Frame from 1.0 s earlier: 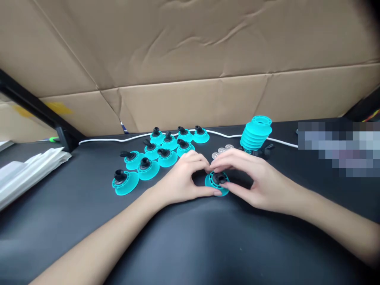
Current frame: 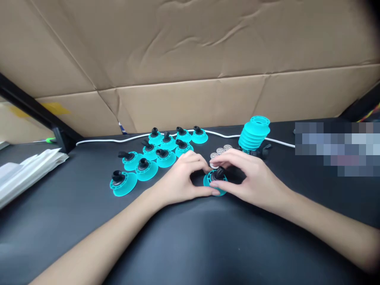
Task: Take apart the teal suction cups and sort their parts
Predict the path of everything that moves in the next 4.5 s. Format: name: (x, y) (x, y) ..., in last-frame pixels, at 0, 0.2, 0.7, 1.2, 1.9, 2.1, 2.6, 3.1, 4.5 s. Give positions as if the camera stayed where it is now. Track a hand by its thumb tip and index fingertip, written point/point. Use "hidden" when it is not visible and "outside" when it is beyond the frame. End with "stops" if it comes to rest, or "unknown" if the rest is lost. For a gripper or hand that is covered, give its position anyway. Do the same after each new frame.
black elbow fitting: (218, 173) (218, 172) (216, 175) (216, 177) (218, 174) (216, 173) (216, 175) (217, 176) (232, 166)
right hand: (216, 183)/(212, 167) (220, 183)/(211, 163) (220, 185)/(209, 161) (218, 184)/(211, 167) (220, 183)/(208, 168) (222, 182)/(207, 167) (219, 183)/(209, 168) (222, 183)/(209, 169) (236, 169)/(230, 175)

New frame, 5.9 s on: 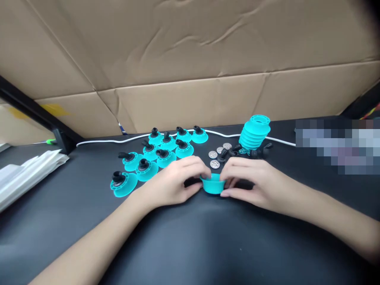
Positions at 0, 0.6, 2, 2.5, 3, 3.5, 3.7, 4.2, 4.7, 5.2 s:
teal suction cup: (213, 184) (216, 190) (223, 158) (262, 120) stops
round metal disc screw: (214, 183) (215, 191) (205, 167) (205, 167) (205, 167) (205, 167) (205, 167) hidden hidden hidden
teal suction cup: (185, 150) (185, 150) (185, 150) (185, 150) (185, 150) (184, 154) (191, 167) (213, 188) (214, 184) (214, 183)
black elbow fitting: (182, 144) (182, 144) (182, 144) (182, 144) hidden hidden hidden (213, 182) (214, 179) (214, 177)
left hand: (200, 182)/(211, 180) (210, 198)/(217, 194) (217, 168)/(220, 167) (213, 184)/(219, 183) (199, 161)/(203, 157) (182, 149)/(190, 148) (192, 158)/(201, 156) (215, 201)/(219, 174) (222, 198)/(217, 178) (221, 195)/(217, 178)
right hand: (224, 193)/(221, 188) (227, 194)/(219, 197) (231, 167)/(219, 147) (261, 121)/(256, 111) (257, 125)/(254, 106) (240, 164)/(227, 154) (239, 166)/(227, 159) (230, 188)/(224, 178) (221, 183)/(206, 180) (221, 182)/(211, 187)

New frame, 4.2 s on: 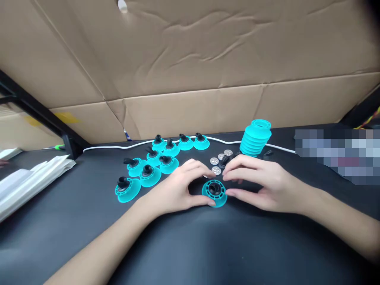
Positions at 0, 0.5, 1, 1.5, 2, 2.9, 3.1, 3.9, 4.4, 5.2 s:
teal suction cup: (214, 194) (215, 190) (215, 189) stops
black elbow fitting: (215, 188) (216, 185) (216, 184) (216, 181) stops
left hand: (217, 207)/(221, 180) (223, 204)/(219, 184) (223, 201)/(219, 184) stops
right hand: (231, 194)/(225, 185) (222, 189)/(208, 186) (222, 188)/(213, 193) (228, 184)/(220, 194) (222, 179)/(217, 173) (219, 184)/(208, 177) (219, 184)/(210, 184) (225, 175)/(214, 175) (222, 177)/(213, 176) (218, 186)/(206, 175)

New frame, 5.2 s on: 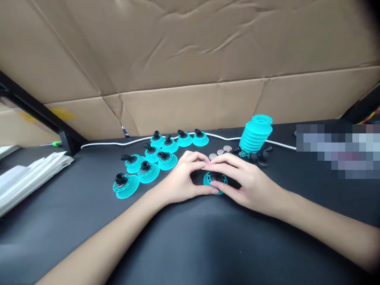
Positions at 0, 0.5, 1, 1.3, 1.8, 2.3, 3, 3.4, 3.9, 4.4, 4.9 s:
right hand: (216, 182)/(205, 171) (220, 181)/(205, 170) (220, 183)/(204, 170) (220, 182)/(204, 169) (219, 182)/(207, 169) (220, 183)/(204, 171) (219, 182)/(207, 170) (221, 181)/(208, 163) (219, 184)/(204, 172) stops

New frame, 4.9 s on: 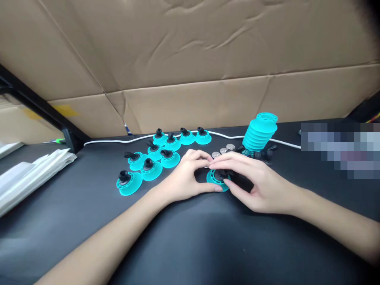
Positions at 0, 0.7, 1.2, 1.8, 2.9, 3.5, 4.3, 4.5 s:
black elbow fitting: (221, 173) (255, 132) (252, 156) (241, 165) hidden hidden hidden hidden
round metal disc screw: hidden (219, 176) (215, 174) (214, 177) hidden (219, 184) stops
left hand: (223, 193)/(221, 172) (221, 192)/(221, 171) (218, 191)/(217, 172) (218, 192)/(218, 171) (211, 188)/(222, 173) (214, 191)/(220, 188) (213, 187)/(222, 188) (213, 188)/(223, 186)
right hand: (226, 181)/(209, 169) (247, 147)/(249, 127) (250, 163)/(247, 157) (246, 168)/(239, 168) (230, 188)/(224, 181) (232, 193)/(219, 192) stops

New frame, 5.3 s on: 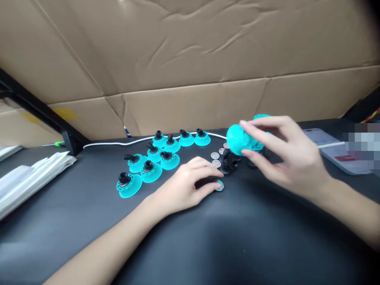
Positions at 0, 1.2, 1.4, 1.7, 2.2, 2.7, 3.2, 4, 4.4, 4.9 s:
teal suction cup: (242, 139) (263, 121) stops
round metal disc screw: (219, 185) (212, 173) (212, 173) (212, 173) (208, 166) (209, 166) hidden hidden hidden hidden
teal suction cup with black fitting: (169, 160) hidden hidden (178, 164) (186, 170) (199, 183) (216, 188) (218, 189) (220, 195) (222, 204)
left hand: (221, 185)/(227, 180) (187, 157)/(194, 156) (186, 157)/(195, 156) (185, 159)/(191, 154) (196, 167)/(199, 161) (200, 195)/(201, 176) (223, 200)/(223, 184) (226, 201)/(228, 185) (224, 210)/(222, 195) (230, 223)/(226, 203)
right hand: (249, 150)/(241, 122) (259, 136)/(265, 111) (246, 161)/(237, 155) (234, 202)/(216, 190) (227, 204)/(212, 186) (231, 186)/(225, 187) (222, 189)/(207, 184) (223, 188)/(214, 191) (228, 194)/(219, 201) (231, 204)/(226, 216)

